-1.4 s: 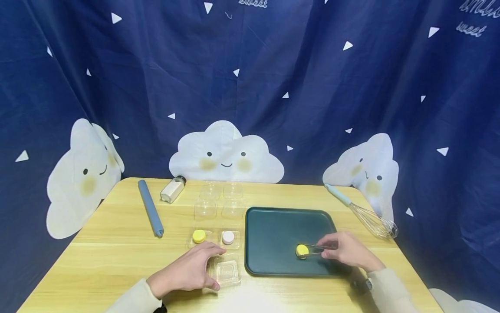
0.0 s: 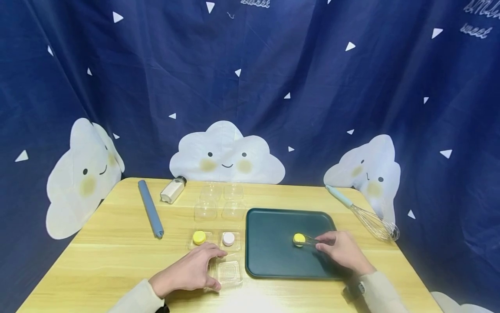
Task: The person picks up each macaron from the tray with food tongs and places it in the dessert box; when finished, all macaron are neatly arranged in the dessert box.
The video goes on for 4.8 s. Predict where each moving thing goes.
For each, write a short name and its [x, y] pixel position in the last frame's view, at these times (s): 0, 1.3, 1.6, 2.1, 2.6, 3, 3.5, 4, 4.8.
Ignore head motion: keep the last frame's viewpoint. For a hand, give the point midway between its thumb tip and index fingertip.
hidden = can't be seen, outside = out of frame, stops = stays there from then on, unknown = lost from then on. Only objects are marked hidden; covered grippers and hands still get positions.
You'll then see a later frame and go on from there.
metal food tongs: [314, 242] [277, 218] [264, 228] [251, 253] [247, 262] [245, 265] [243, 266] [243, 266] [250, 251]
yellow macaron: [298, 239] [263, 213] [248, 225] [233, 254] [231, 266] [229, 270] stops
right hand: [315, 244] [280, 221] [264, 231] [251, 255] [246, 265] [244, 268] [243, 269] [243, 269] [253, 254]

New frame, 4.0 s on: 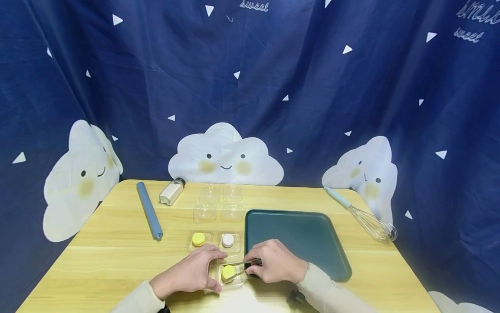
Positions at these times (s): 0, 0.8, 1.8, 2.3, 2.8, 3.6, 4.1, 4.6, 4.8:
metal food tongs: [243, 267] [250, 252] [310, 206] [343, 212] [351, 225] [349, 228] [348, 229] stops
left hand: [224, 275] [224, 275] [224, 274] [224, 274] [225, 274] [225, 273] [226, 273] [226, 272] [222, 256]
right hand: [242, 270] [253, 255] [312, 211] [344, 215] [355, 225] [352, 228] [352, 228] [353, 212] [347, 204]

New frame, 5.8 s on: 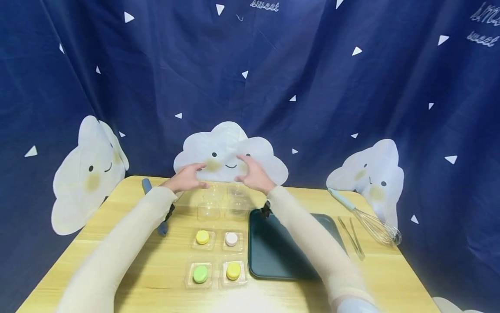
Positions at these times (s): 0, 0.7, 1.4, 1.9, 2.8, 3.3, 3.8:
clear plastic dome lid: [212, 191] [212, 191] [212, 190] [213, 189] [216, 181] [221, 174] [218, 198]
left hand: [205, 175] [205, 185] [206, 189] [207, 190] [207, 180] [210, 173] [210, 194]
right hand: [235, 167] [221, 186] [218, 190] [217, 190] [219, 180] [225, 175] [225, 196]

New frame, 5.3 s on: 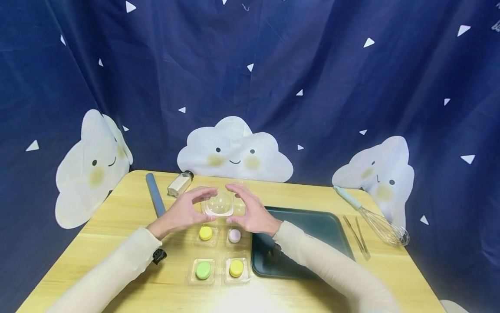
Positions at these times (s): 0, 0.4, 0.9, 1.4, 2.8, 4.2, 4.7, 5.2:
clear plastic dome lid: [219, 203] [216, 211] [211, 224] [207, 229] [205, 232] stops
left hand: [214, 204] [211, 212] [208, 224] [205, 229] [202, 232] [203, 237] [201, 236] [200, 228]
right hand: [224, 204] [217, 214] [214, 225] [212, 230] [210, 232] [210, 238] [210, 237] [211, 229]

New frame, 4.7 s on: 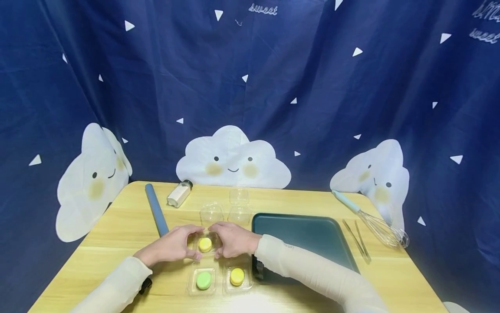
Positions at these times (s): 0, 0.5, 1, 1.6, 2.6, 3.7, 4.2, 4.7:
clear plastic dome lid: [239, 197] [239, 197] [239, 197] [239, 197] [239, 197] [238, 194] [237, 185] [231, 192]
left hand: [201, 243] [199, 236] [203, 209] [215, 179] [226, 188] [229, 191] [228, 184] [219, 186]
right hand: [209, 245] [211, 236] [209, 217] [234, 172] [249, 191] [242, 190] [242, 183] [236, 191]

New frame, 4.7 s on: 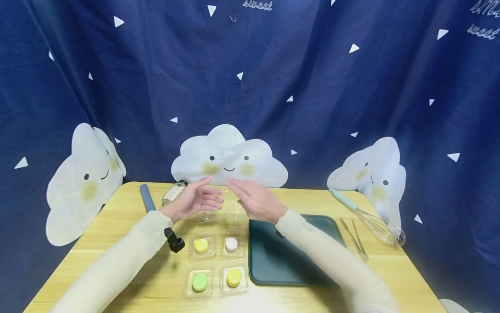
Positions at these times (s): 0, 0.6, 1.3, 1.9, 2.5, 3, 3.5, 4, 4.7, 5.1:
clear plastic dome lid: [226, 193] [224, 208] [227, 205] [233, 217] [235, 230] [233, 238] stops
left hand: [214, 186] [219, 203] [222, 205] [229, 216] [231, 230] [230, 241] [229, 243] [229, 245] [230, 243] [227, 234]
right hand: [232, 192] [230, 206] [232, 204] [234, 216] [238, 231] [236, 241] [235, 243] [235, 244] [237, 242] [241, 232]

